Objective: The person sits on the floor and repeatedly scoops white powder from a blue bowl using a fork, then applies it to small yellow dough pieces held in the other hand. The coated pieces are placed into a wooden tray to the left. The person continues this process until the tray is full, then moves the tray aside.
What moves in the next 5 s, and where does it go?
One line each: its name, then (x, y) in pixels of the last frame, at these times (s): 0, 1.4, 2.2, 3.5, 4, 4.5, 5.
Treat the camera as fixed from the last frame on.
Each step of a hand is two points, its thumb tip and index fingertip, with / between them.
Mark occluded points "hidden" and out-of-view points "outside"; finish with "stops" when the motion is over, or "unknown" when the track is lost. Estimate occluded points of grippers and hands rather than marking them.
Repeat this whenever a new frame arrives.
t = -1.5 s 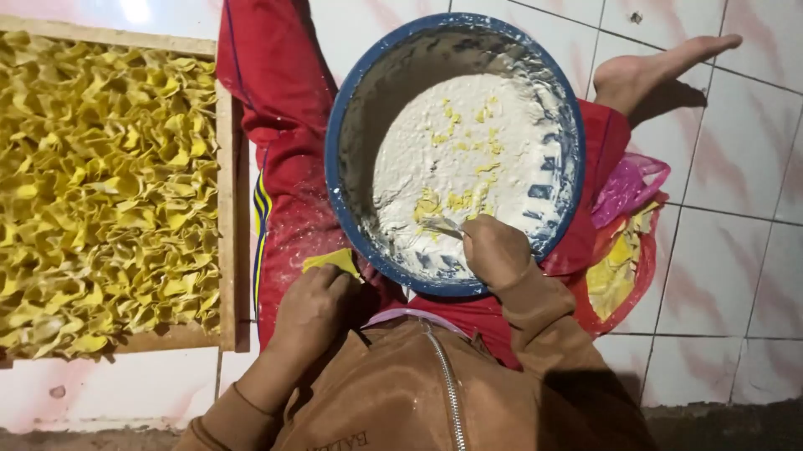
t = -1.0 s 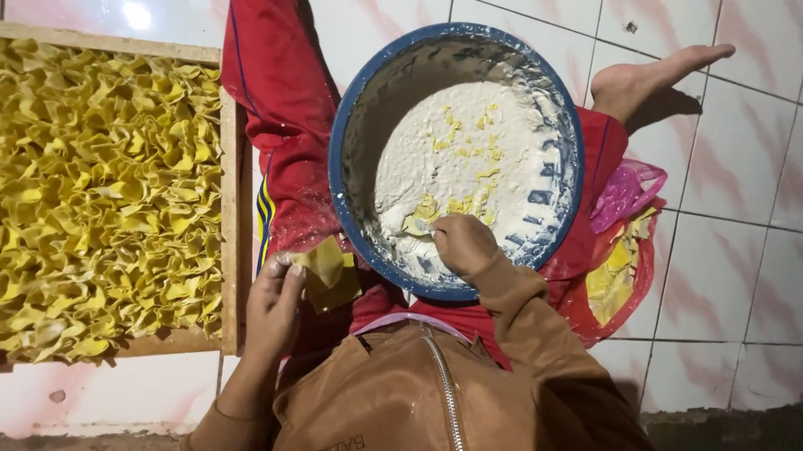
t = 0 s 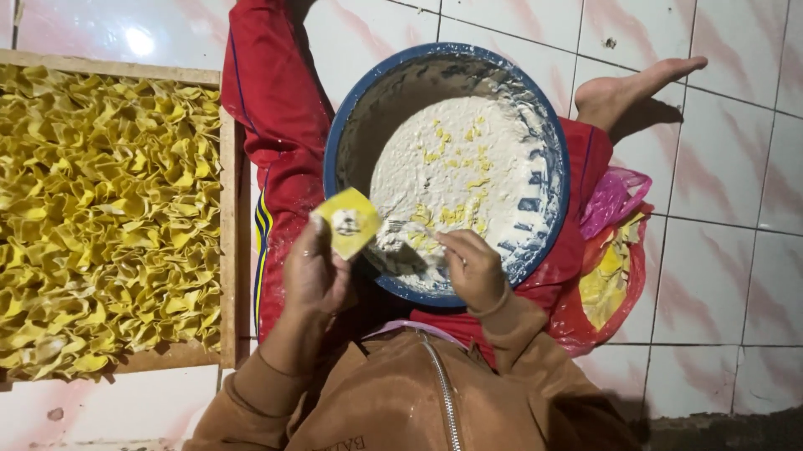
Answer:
metal fork: (429, 234) (422, 248) (431, 235) (429, 246) (421, 224) (416, 220) (415, 221)
yellow dough wrapper: (348, 222) (384, 244) (394, 243) (413, 243) (345, 250) (129, 363) hidden
left hand: (316, 220)/(332, 217) (354, 224)/(360, 245) (379, 245)/(391, 225) (402, 257)/(409, 240) (355, 252)/(346, 239) (151, 351)/(137, 354) (203, 345)/(197, 348)
right hand: (447, 247)/(435, 237) (412, 254)/(409, 236) (419, 236)/(423, 233) (412, 245)/(416, 240) (426, 237)/(426, 233) (421, 234)/(421, 229) (420, 234)/(420, 231)

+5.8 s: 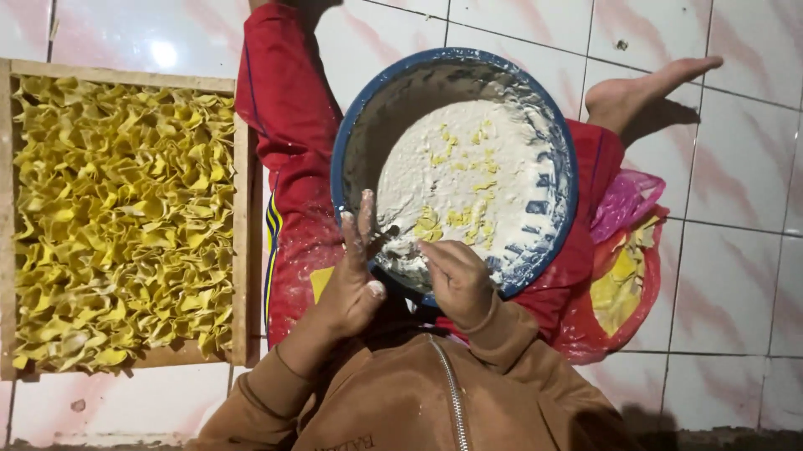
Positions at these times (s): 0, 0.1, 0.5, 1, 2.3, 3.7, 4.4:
metal fork: (412, 247) (420, 240) (437, 236) (417, 238) (408, 235) (412, 248) (414, 260)
yellow dough wrapper: (321, 282) (321, 282) (338, 273) (338, 271) (338, 224) (387, 247) (394, 246)
left hand: (380, 281)/(349, 208) (380, 281)/(352, 208) (341, 309)/(351, 298) (322, 284)/(325, 283) (308, 224)/(315, 242) (381, 230)/(393, 242) (399, 254)/(400, 238)
right hand: (430, 257)/(417, 242) (442, 251)/(429, 238) (464, 247)/(456, 249) (429, 238)/(435, 258) (434, 258)/(433, 259) (407, 241)/(406, 232) (400, 251)/(401, 248)

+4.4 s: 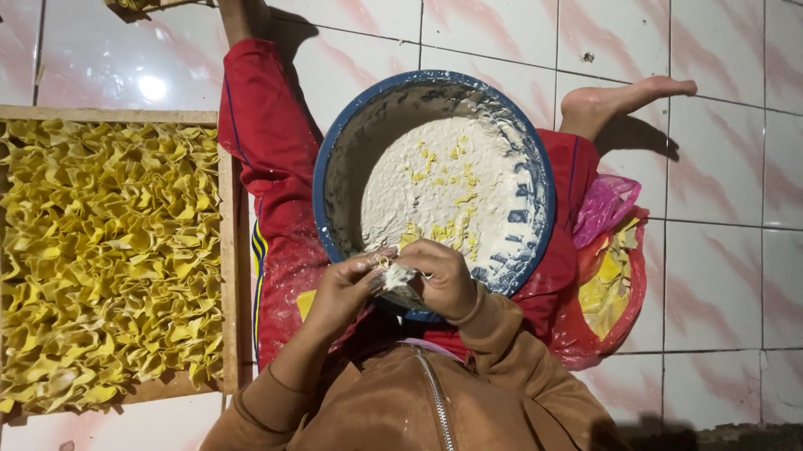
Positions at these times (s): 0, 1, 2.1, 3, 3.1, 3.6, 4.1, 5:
metal fork: (404, 277) (419, 265) (409, 248) (417, 258) (425, 267) (421, 273) (410, 266) (431, 234)
yellow dough wrapper: (383, 264) (400, 260) (191, 374) hidden hidden hidden hidden hidden
yellow dough wrapper: (306, 303) (306, 303) (306, 303) (334, 292) (332, 290) (312, 273) (345, 229) (381, 221)
left hand: (389, 272)/(389, 256) (392, 275)/(395, 253) (204, 366)/(195, 372) (346, 309)/(343, 308) (328, 303)/(328, 295) (309, 266)/(300, 266) (334, 233)/(342, 217) (358, 211)/(362, 230)
right hand: (390, 269)/(391, 266) (400, 262)/(401, 255) (414, 260)/(412, 256) (431, 267)/(423, 265) (438, 271)/(433, 271) (428, 276)/(424, 272) (422, 271)/(417, 263) (423, 244)/(423, 228)

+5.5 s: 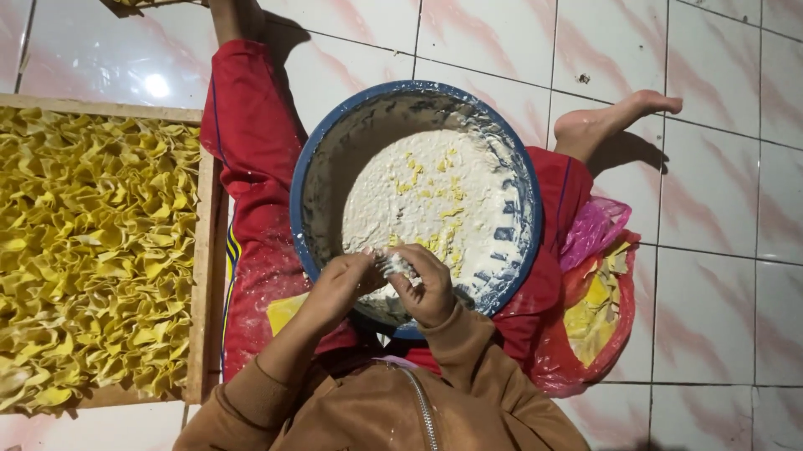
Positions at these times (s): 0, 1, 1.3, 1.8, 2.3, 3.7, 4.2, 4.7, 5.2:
metal fork: (401, 267) (426, 249) (422, 248) (407, 262) (422, 247) (386, 267) (384, 282) (361, 273) (373, 284)
yellow dough wrapper: (379, 261) (381, 260) (382, 263) (392, 259) (159, 339) hidden hidden hidden hidden
yellow dough wrapper: (286, 313) (286, 313) (286, 313) (286, 313) (286, 313) (303, 309) (266, 296) (332, 265) (344, 277)
left hand: (373, 254)/(376, 281) (376, 255)/(379, 245) (378, 262)/(378, 252) (392, 272)/(393, 254) (165, 339)/(152, 327) (315, 328)/(322, 319) (268, 296)/(267, 289) (315, 258)/(333, 243) (332, 255)/(349, 258)
right hand: (388, 267)/(385, 251) (408, 253)/(404, 245) (414, 264)/(409, 267) (403, 262)/(404, 255) (412, 258)/(411, 253) (398, 278)/(392, 273) (392, 287)/(385, 280) (376, 285)/(363, 274) (370, 281)/(369, 273)

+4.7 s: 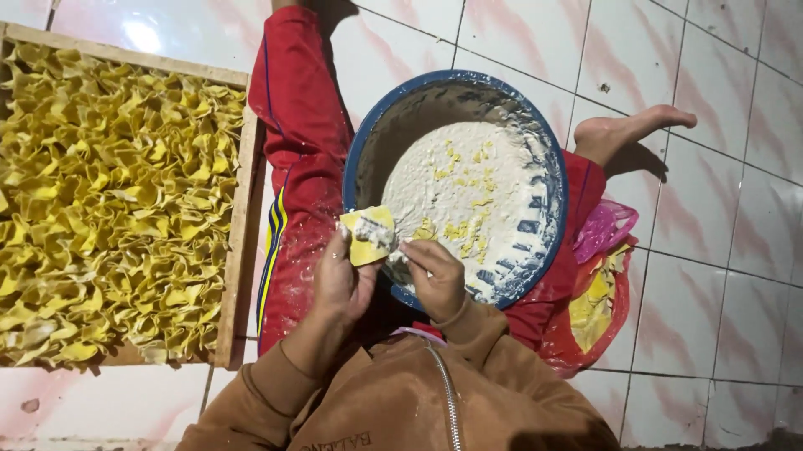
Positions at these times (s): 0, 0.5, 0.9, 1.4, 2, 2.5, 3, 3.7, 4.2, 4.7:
metal fork: (395, 244) (413, 255) (409, 268) (417, 263) (445, 238) (419, 250) (424, 235) (418, 233) (418, 238) (416, 263)
yellow dough wrapper: (369, 234) (388, 245) (389, 257) (396, 256) (400, 258) (404, 251) (173, 308) (112, 346) hidden hidden
yellow dough wrapper: (323, 286) (323, 286) (323, 286) (323, 286) (323, 286) (323, 286) (323, 286) (323, 286) (339, 280) (338, 278)
left hand: (348, 227)/(364, 214) (370, 225)/(383, 230) (372, 248)/(384, 263) (389, 254)/(392, 244) (398, 257)/(396, 244) (406, 262)/(405, 243) (188, 293)/(171, 290) (127, 343)/(118, 345) (349, 305)/(351, 293) (320, 283)/(328, 281)
right hand: (408, 258)/(399, 245) (410, 252)/(410, 244) (399, 254)/(395, 248) (408, 260)/(407, 251) (429, 248)/(424, 247) (408, 249)/(414, 241) (416, 246)/(414, 240) (421, 247)/(418, 238) (437, 252)/(428, 244) (425, 271)/(418, 268)

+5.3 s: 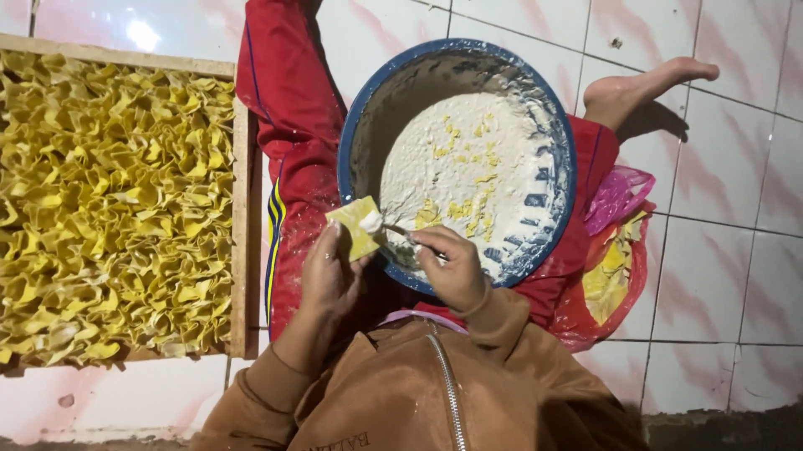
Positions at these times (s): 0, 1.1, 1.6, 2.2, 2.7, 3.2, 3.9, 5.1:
metal fork: (397, 231) (401, 246) (404, 250) (428, 230) (423, 249) (420, 236) (421, 207) (416, 209)
yellow dough wrapper: (358, 225) (377, 248) (385, 249) (397, 254) (403, 245) (339, 245) (125, 365) (157, 341)
left hand: (339, 225)/(347, 219) (376, 241)/(389, 248) (372, 246)/(381, 238) (385, 254)/(387, 240) (395, 255)/(400, 235) (346, 254)/(331, 234) (141, 355)/(134, 360) (159, 347)/(154, 340)
right hand: (416, 250)/(406, 238) (394, 245)/(389, 230) (401, 244)/(396, 241) (420, 238)/(414, 239) (401, 247)/(409, 241) (416, 238)/(410, 232) (424, 222)/(424, 220) (420, 224)/(421, 223)

